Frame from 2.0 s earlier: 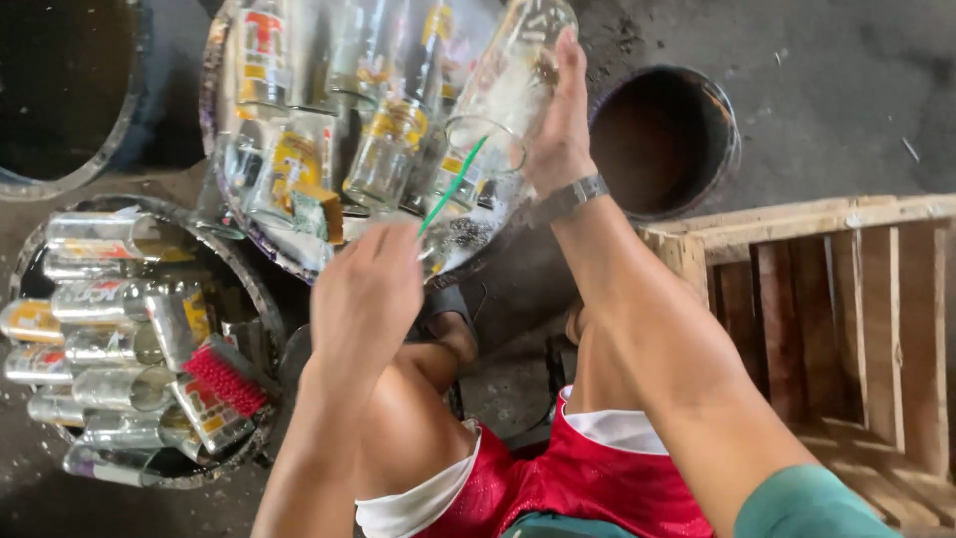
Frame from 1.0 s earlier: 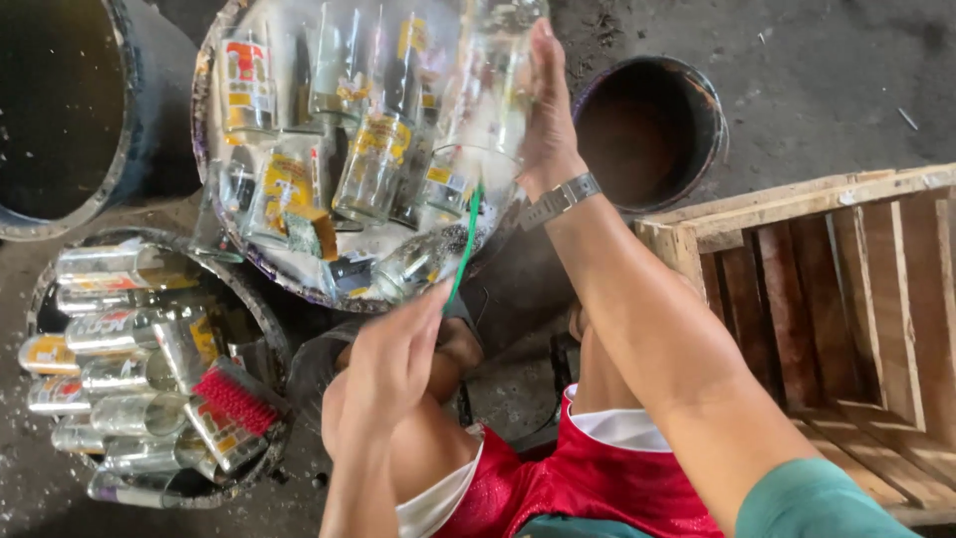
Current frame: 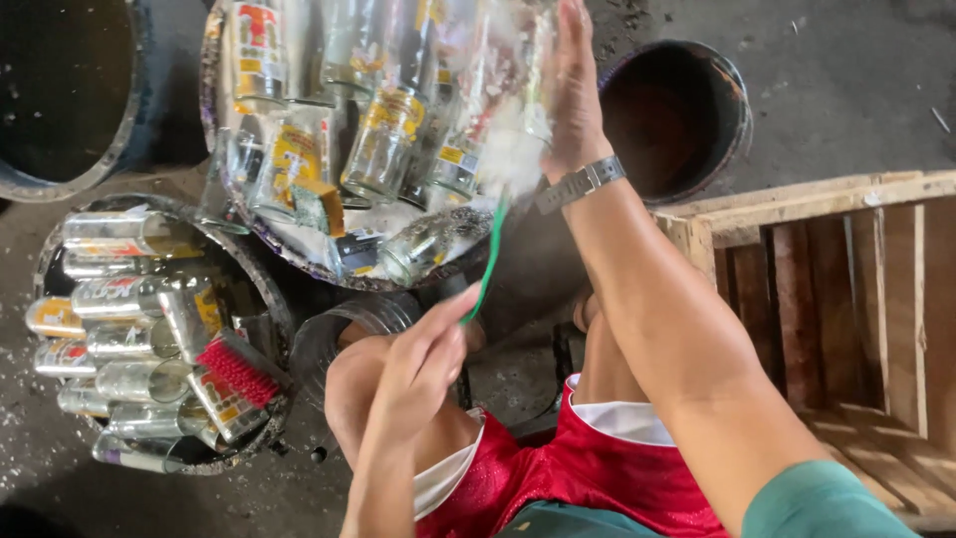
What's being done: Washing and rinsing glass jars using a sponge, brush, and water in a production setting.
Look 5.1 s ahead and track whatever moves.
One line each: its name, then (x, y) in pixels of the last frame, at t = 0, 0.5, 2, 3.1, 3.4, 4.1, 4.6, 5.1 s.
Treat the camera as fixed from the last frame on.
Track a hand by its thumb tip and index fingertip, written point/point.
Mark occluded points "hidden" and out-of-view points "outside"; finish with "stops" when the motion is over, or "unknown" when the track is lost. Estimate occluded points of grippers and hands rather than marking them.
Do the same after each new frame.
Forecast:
clear glass jar: (515, 82) (505, 75) (501, 74) (499, 67) (498, 61) (497, 66) (511, 63) (524, 58)
green-handled bottle brush: (502, 206) (489, 196) (479, 144) (491, 137) (481, 201) (490, 109) (499, 135) (501, 156)
left hand: (461, 331)/(478, 286) (477, 318)/(493, 293) (455, 240)/(452, 243) (476, 244)/(480, 243) (468, 281)/(469, 279) (482, 238)/(487, 218) (481, 260)/(489, 236) (485, 274)/(493, 256)
right hand: (572, 14)/outside (563, 16)/outside (546, 14)/(515, 17) (539, 6)/(512, 8) (539, 8)/(515, 5) (549, 18)/(529, 10) (566, 17)/(553, 3) (588, 14)/outside

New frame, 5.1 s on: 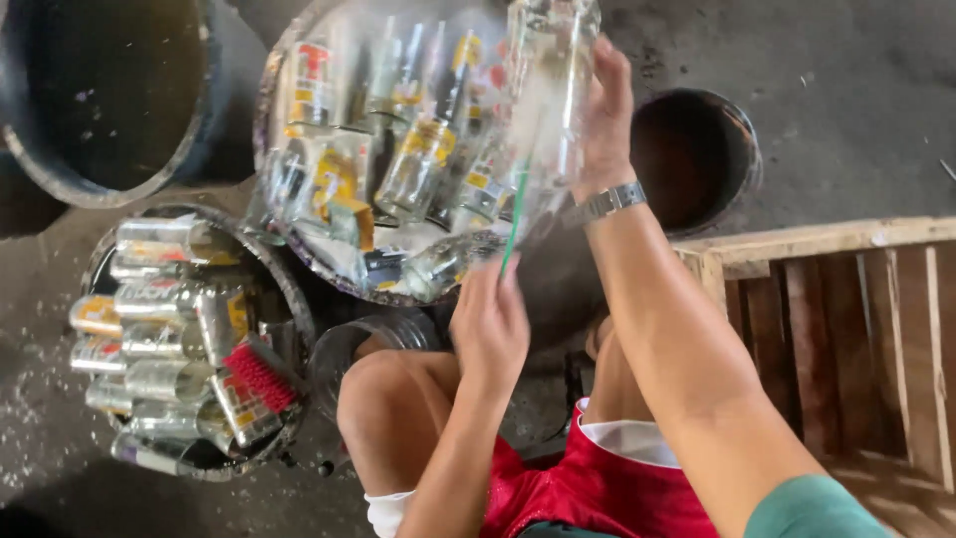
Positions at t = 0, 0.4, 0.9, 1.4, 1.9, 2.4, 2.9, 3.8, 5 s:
clear glass jar: (548, 90) (548, 89) (540, 93) (555, 80) (562, 80) (527, 93) (534, 89) (549, 80) (543, 77)
green-handled bottle brush: (524, 172) (527, 159) (527, 167) (527, 173) (505, 218) (516, 158) (514, 146) (529, 130) (526, 128)
left hand: (504, 277)/(512, 262) (508, 278)/(518, 261) (509, 278)/(513, 260) (505, 288)/(519, 272) (491, 304)/(513, 300) (491, 245)/(492, 233) (480, 248)/(483, 248) (490, 231)/(511, 239) (497, 231)/(499, 240)
right hand: (605, 54)/(579, 40) (608, 43)/(533, 23) (585, 56)/(578, 48) (613, 46)/(539, 34) (606, 49)/(564, 28) (565, 59)/(552, 43) (583, 46)/(574, 33) (623, 46)/(564, 29) (602, 40)/(561, 32)

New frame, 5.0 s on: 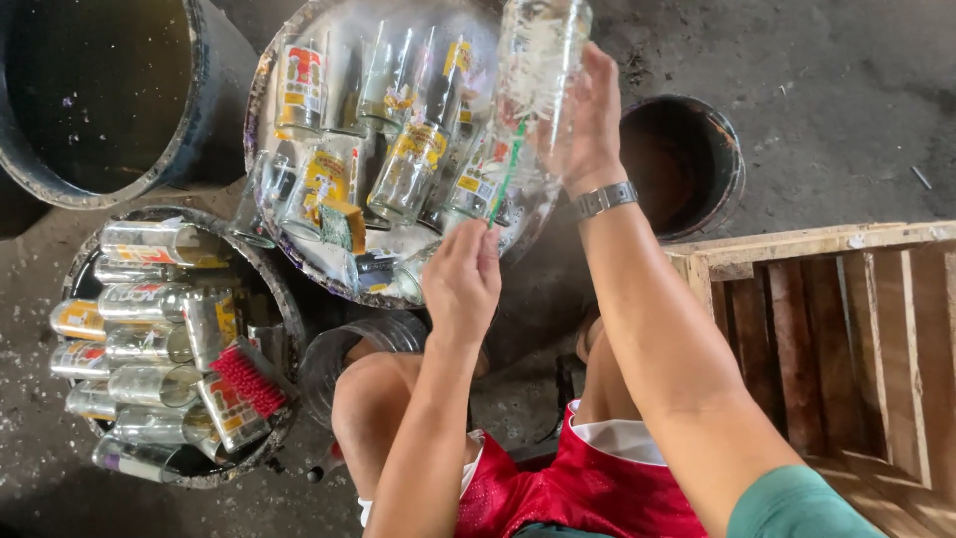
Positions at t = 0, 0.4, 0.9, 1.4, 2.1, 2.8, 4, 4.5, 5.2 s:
clear glass jar: (538, 82) (539, 86) (557, 83) (550, 78) (554, 83) (569, 78) (540, 74) (709, 81) (658, 151)
green-handled bottle brush: (521, 131) (522, 126) (527, 131) (503, 142) (523, 130) (525, 180) (300, 180) (286, 162) (338, 155)
left hand: (492, 233)/(494, 241) (491, 229)/(509, 240) (498, 226)/(517, 232) (453, 246)/(453, 233) (477, 240)/(493, 234) (492, 298)/(510, 298) (314, 285)/(328, 271) (306, 275)/(320, 265) (342, 248)/(356, 241)
right hand: (595, 48)/(555, 40) (592, 65)/(583, 51) (606, 51)/(542, 32) (594, 50)/(594, 37) (617, 46)/(534, 30) (626, 46)/(560, 29) (522, 75)/(621, 47) (704, 48)/(786, 17) (632, 156)/(671, 159)

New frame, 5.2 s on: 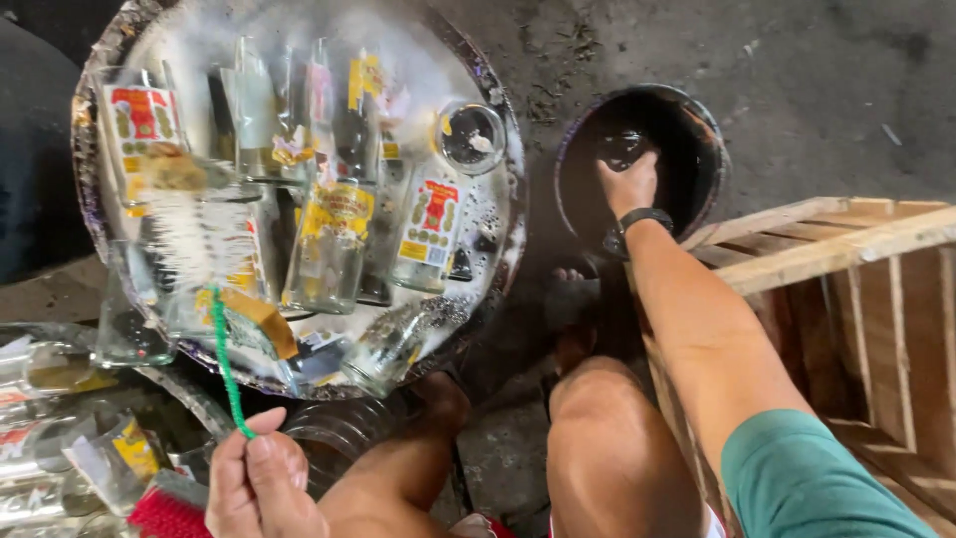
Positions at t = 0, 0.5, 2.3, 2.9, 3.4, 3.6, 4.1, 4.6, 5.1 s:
clear glass jar: (624, 149) (626, 162) (610, 167) (675, 172) (791, 175) (849, 176) outside (773, 323) (755, 335)
green-handled bottle brush: (217, 299) (230, 291) (289, 299) (285, 320) (270, 359) (279, 357) (266, 360) (268, 354) (270, 348)
left hand: (256, 441)/(276, 417) (266, 419)/(280, 400) (298, 440)/(310, 416) (288, 476)/(312, 451) (285, 501)/(308, 477) (294, 496)/(316, 475) (286, 499)/(302, 463) unknown
right hand: (595, 159)/(640, 156) (621, 172)/(625, 177) (625, 145)/(627, 151) (675, 156)/(721, 143) (768, 178)/(867, 126) (847, 177)/(948, 124) outside (735, 335)/(795, 304) (762, 376)/(771, 349)

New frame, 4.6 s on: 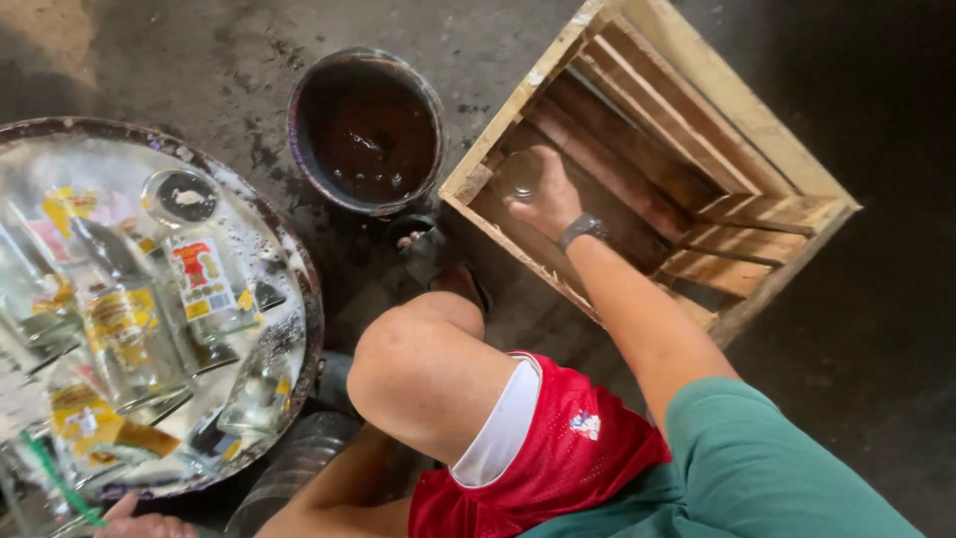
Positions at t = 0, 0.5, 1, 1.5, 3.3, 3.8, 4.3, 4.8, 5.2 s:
clear glass jar: (521, 176) (506, 196) (506, 196) hidden (510, 83) hidden hidden hidden hidden
green-handled bottle brush: (29, 453) (31, 450) (9, 469) outside (23, 467) (28, 469) outside (177, 469) (139, 516)
wooden crate: (642, 179) (642, 179) (641, 174) (651, 174) (522, 172) stops
right hand: (508, 204)/(534, 149) (532, 223)/(540, 197) (572, 298)/(570, 281) (575, 271)/(574, 264) (503, 56)/(500, 75) (496, 62)/(512, 56) (417, 89)/(412, 55) (179, 309)/(175, 267) (192, 296)/(245, 232)

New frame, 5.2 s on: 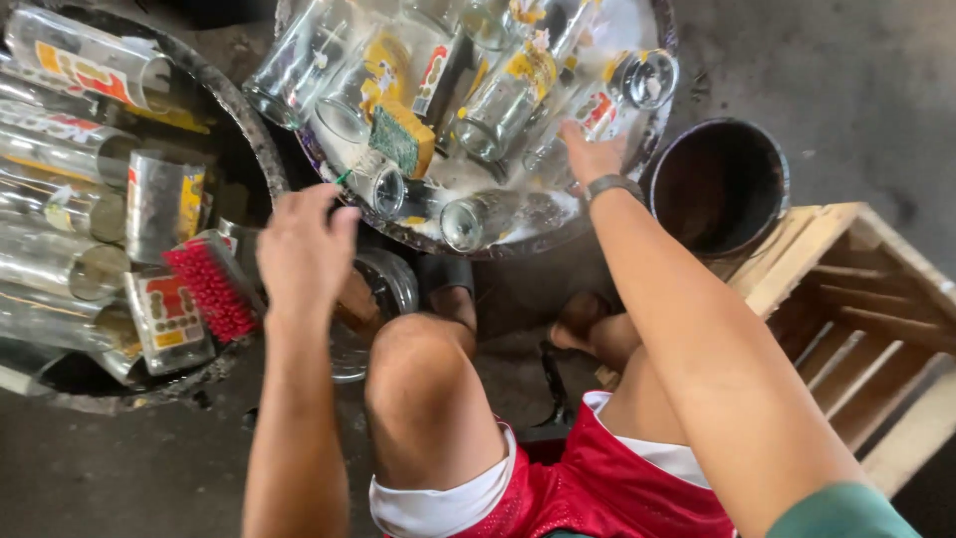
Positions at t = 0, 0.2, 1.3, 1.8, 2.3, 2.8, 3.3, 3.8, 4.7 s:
glass jar with red and yellow labels: (583, 127) (589, 123) (656, 103) (639, 133) (623, 107) (631, 110) (642, 110) (636, 96) (650, 62)
dark steel wool scrubber: hidden hidden (532, 135) (614, 75) (601, 65) (577, 43) (609, 87) (579, 59) (587, 67)
left hand: (352, 215)/(338, 193) (460, 237)/(456, 208) (546, 160)/(521, 138) (619, 91)/(640, 79) (612, 99)/(626, 70) (609, 65)/(621, 28) (624, 105)/(641, 87) (599, 68)/(605, 42) (612, 115)/(626, 106)
right hand: (561, 124)/(619, 138) (544, 117)/(607, 137) (695, 72)/(659, 75) (667, 70)/(630, 76) (655, 82)/(641, 83) (670, 81)/(639, 96) (669, 75)/(657, 77) (668, 149)/(662, 79) (689, 26)/(648, 56)

